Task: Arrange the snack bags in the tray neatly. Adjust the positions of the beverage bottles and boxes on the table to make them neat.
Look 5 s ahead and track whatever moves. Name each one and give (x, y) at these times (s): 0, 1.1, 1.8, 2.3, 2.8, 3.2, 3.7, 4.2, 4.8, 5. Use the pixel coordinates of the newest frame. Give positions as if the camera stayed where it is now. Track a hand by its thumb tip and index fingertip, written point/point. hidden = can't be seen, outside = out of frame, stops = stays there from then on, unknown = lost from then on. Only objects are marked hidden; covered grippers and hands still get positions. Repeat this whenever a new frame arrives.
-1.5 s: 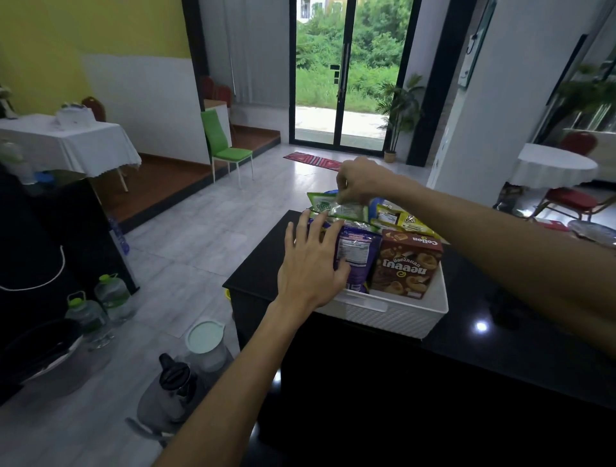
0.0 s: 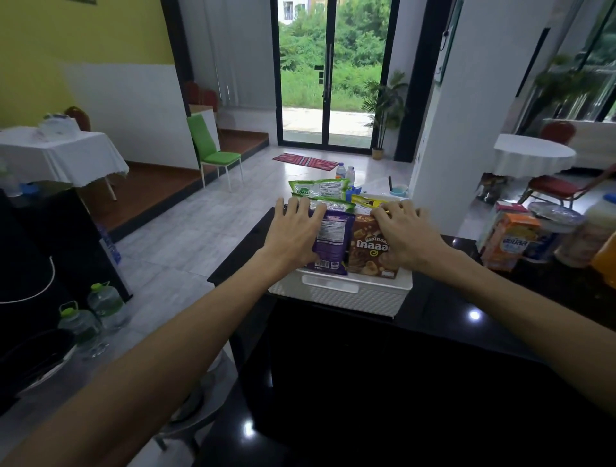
orange drink carton: (509, 241) (509, 241) (520, 241) (516, 239) (471, 240) (472, 240) (473, 240) (463, 236) stops
red and white drink carton: (502, 216) (502, 216) (502, 216) (502, 216) (510, 229) (519, 233) (524, 230) (543, 230) (556, 230) (562, 227)
left hand: (320, 259)/(319, 207) (387, 237)/(372, 193) (524, 265)/(497, 231) (530, 262)/(490, 241) (487, 267)/(463, 250) (484, 267)/(462, 246) (484, 266)/(462, 247) (476, 261)/(451, 244) (476, 262)/(455, 244) (477, 262)/(451, 241)
right hand: (377, 258)/(375, 213) (418, 217)/(428, 195) (546, 235)/(533, 216) (556, 224)/(536, 214) (512, 216)/(498, 199) (509, 210)/(496, 195) (497, 210)/(508, 204) (502, 210)/(522, 209) (506, 226)/(497, 198) (504, 224)/(498, 198)

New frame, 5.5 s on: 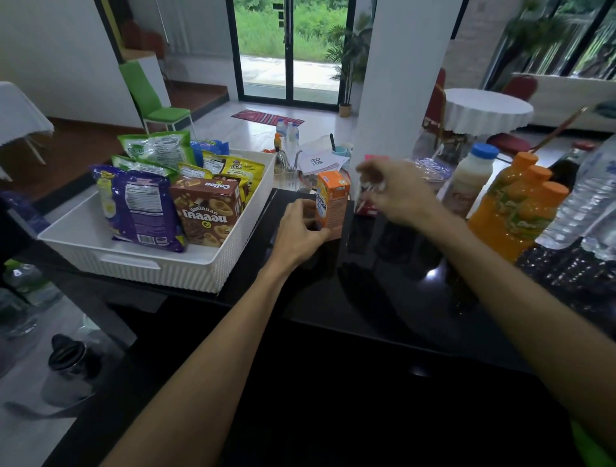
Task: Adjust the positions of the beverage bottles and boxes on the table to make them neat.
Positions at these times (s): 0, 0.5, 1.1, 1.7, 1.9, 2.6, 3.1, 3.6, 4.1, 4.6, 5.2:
orange drink carton: (332, 203) (362, 205) (372, 200) stops
white and blue yogurt cup: (430, 176) (430, 176) (430, 176) (430, 176) (430, 176) (430, 176) (430, 176) (421, 194) (420, 194) stops
left hand: (336, 229)/(318, 207) (331, 234)/(326, 208) (354, 221)/(360, 214) (354, 221)/(349, 198) (353, 222)/(349, 197) (355, 246)/(350, 224) (442, 147)/(431, 111) (462, 168)/(418, 152) (453, 175)/(434, 140) (438, 179)/(432, 140) (432, 182)/(438, 144)
right hand: (363, 196)/(359, 165) (341, 235)/(368, 211) (360, 234)/(373, 209) (361, 226)/(371, 206) (362, 225)/(370, 204) (377, 249)/(399, 213) (514, 145)/(509, 127) (488, 151)/(472, 139) (486, 152)/(470, 142) (465, 151)/(484, 151) (477, 162)/(463, 142)

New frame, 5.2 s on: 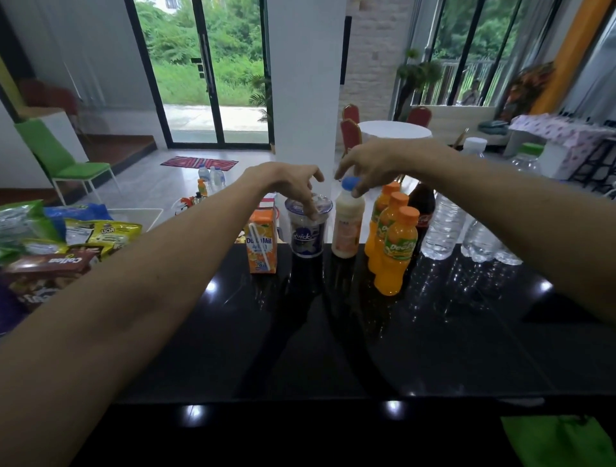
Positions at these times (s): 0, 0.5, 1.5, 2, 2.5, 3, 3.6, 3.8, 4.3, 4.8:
left hand: (317, 218)/(321, 181) (318, 219)/(317, 181) (338, 193)/(329, 160) (382, 279)/(369, 256) (410, 289)/(380, 277) (401, 287)/(380, 278) (399, 288)/(378, 264) (400, 289)/(379, 264) (401, 291)/(379, 269) (370, 261)/(367, 248)
right hand: (351, 194)/(338, 177) (344, 189)/(342, 175) (377, 170)/(390, 164) (411, 223)/(399, 203) (391, 219)/(412, 212) (378, 210)/(418, 212) (380, 208)/(426, 213) (382, 206)/(428, 215) (379, 208)/(430, 215) (409, 204)/(383, 199)

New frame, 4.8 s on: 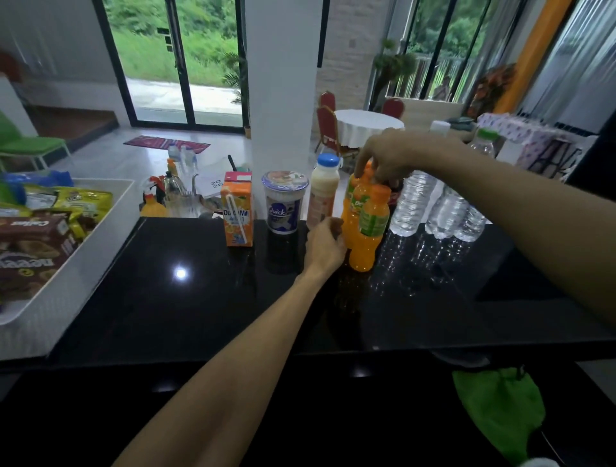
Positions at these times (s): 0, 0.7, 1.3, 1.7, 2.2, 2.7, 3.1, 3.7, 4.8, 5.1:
left hand: (343, 234)/(341, 223) (349, 237)/(343, 223) (349, 238)/(342, 226) (350, 239)/(344, 227) (353, 236)/(351, 223) (352, 241)/(348, 221) (349, 249)/(346, 216) stops
right hand: (380, 180)/(356, 175) (347, 177)/(371, 165) (344, 169)/(369, 165) (344, 165)/(375, 170) (349, 162)/(372, 164) (372, 154)/(361, 144) (367, 167)/(351, 164) (343, 163)/(365, 155) (347, 165)/(361, 160) (346, 166)/(360, 161)

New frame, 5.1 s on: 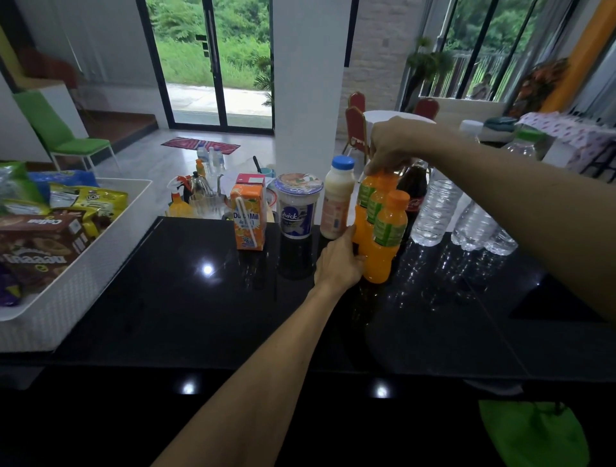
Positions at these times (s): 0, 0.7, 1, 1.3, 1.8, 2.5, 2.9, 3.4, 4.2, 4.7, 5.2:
cola bottle: (412, 195) (412, 195) (412, 195) (412, 195) (412, 195) (422, 201) stops
water bottle with white cap: (445, 189) (445, 189) (445, 189) (445, 189) (445, 189) (448, 188) (445, 188) (447, 188) (457, 191) stops
left hand: (364, 255)/(364, 232) (343, 247)/(338, 232) (313, 232)/(314, 230) (308, 229)/(308, 228) (433, 129)/(420, 132) (456, 158)/(429, 144) (460, 153)/(424, 143) (431, 158)/(423, 153) stops
right hand: (363, 169)/(378, 164) (401, 137)/(420, 138) (410, 154)/(448, 160) (428, 186)/(467, 189) (538, 145)/(533, 130) (478, 126)/(466, 119) (471, 127)/(462, 118) (473, 128)/(463, 119) (459, 125)/(495, 124) (464, 117)/(480, 116) (469, 118)/(486, 130)

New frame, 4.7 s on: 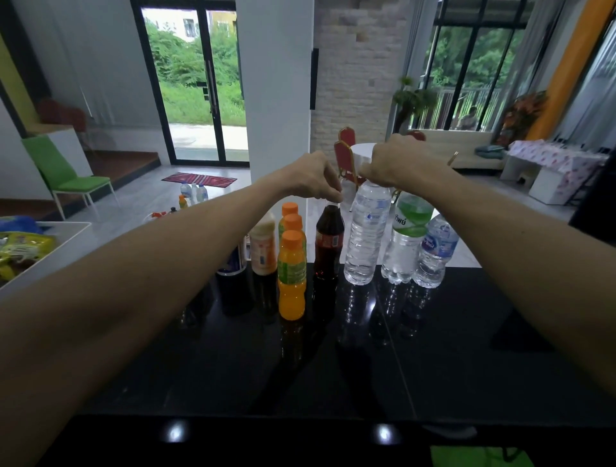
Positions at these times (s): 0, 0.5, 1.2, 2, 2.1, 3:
left hand: (341, 196)/(340, 192) (340, 197)/(337, 192) (429, 170)/(406, 158) (433, 176)/(409, 172) (433, 178)/(410, 178) (426, 180)/(418, 184)
right hand: (362, 161)/(381, 159) (364, 162)/(385, 172) (475, 184)/(483, 180) (450, 214)/(448, 205) (450, 213)/(440, 199) (433, 210)/(450, 211)

